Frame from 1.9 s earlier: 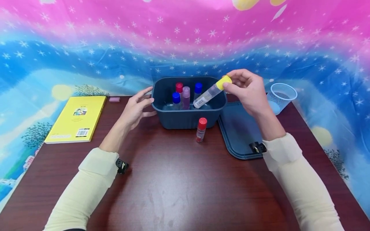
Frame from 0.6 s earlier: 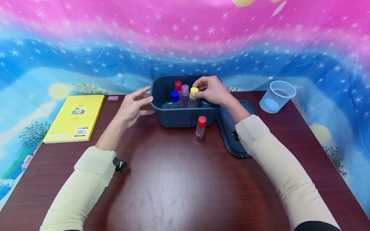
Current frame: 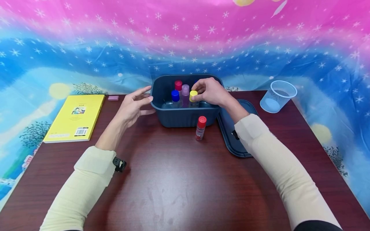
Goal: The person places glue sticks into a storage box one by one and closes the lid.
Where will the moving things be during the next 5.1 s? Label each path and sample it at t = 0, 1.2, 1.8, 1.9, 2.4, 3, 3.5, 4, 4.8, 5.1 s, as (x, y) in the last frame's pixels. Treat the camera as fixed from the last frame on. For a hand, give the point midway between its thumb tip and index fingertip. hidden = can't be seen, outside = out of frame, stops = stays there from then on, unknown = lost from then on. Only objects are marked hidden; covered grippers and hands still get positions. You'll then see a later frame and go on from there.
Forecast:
glue stick with red cap and red label: (201, 128) (201, 128) (201, 128) (201, 128) (201, 129) (197, 126) (192, 112) (195, 96) (203, 96) (203, 97)
right hand: (194, 95) (205, 94) (204, 111) (203, 114) (202, 123) (201, 117) (203, 101) (211, 83) (207, 86) (205, 89)

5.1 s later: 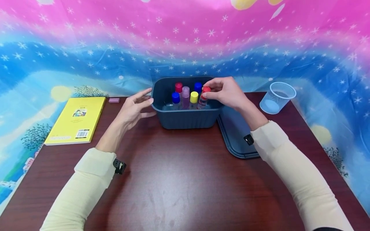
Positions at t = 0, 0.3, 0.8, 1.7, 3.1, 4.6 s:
right hand: (205, 91) (204, 94) (202, 94) (203, 93) (244, 91) (261, 115)

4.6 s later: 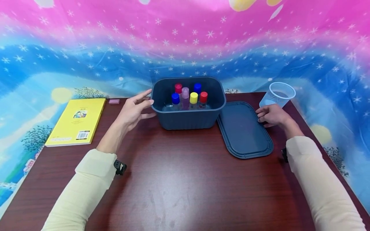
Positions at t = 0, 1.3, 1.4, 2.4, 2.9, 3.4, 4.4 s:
dark blue-gray plastic box lid: (245, 129) (248, 115) (250, 113) (242, 99) (222, 91) (203, 78) (194, 59)
left hand: (154, 95) (154, 94) (154, 95) (154, 94) (148, 83) (169, 89) (150, 67)
right hand: (260, 116) (274, 99) (276, 99) (274, 87) (255, 84) (238, 81) (243, 52)

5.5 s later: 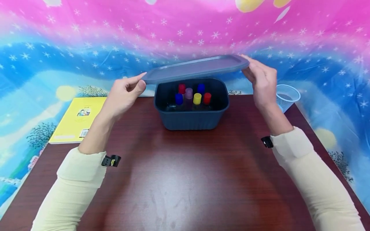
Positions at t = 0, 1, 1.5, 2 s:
dark blue-gray plastic box lid: (195, 69) (192, 86) (193, 91) (193, 93)
left hand: (151, 78) (157, 93) (160, 97) (159, 99)
right hand: (246, 57) (230, 91) (228, 95) (227, 98)

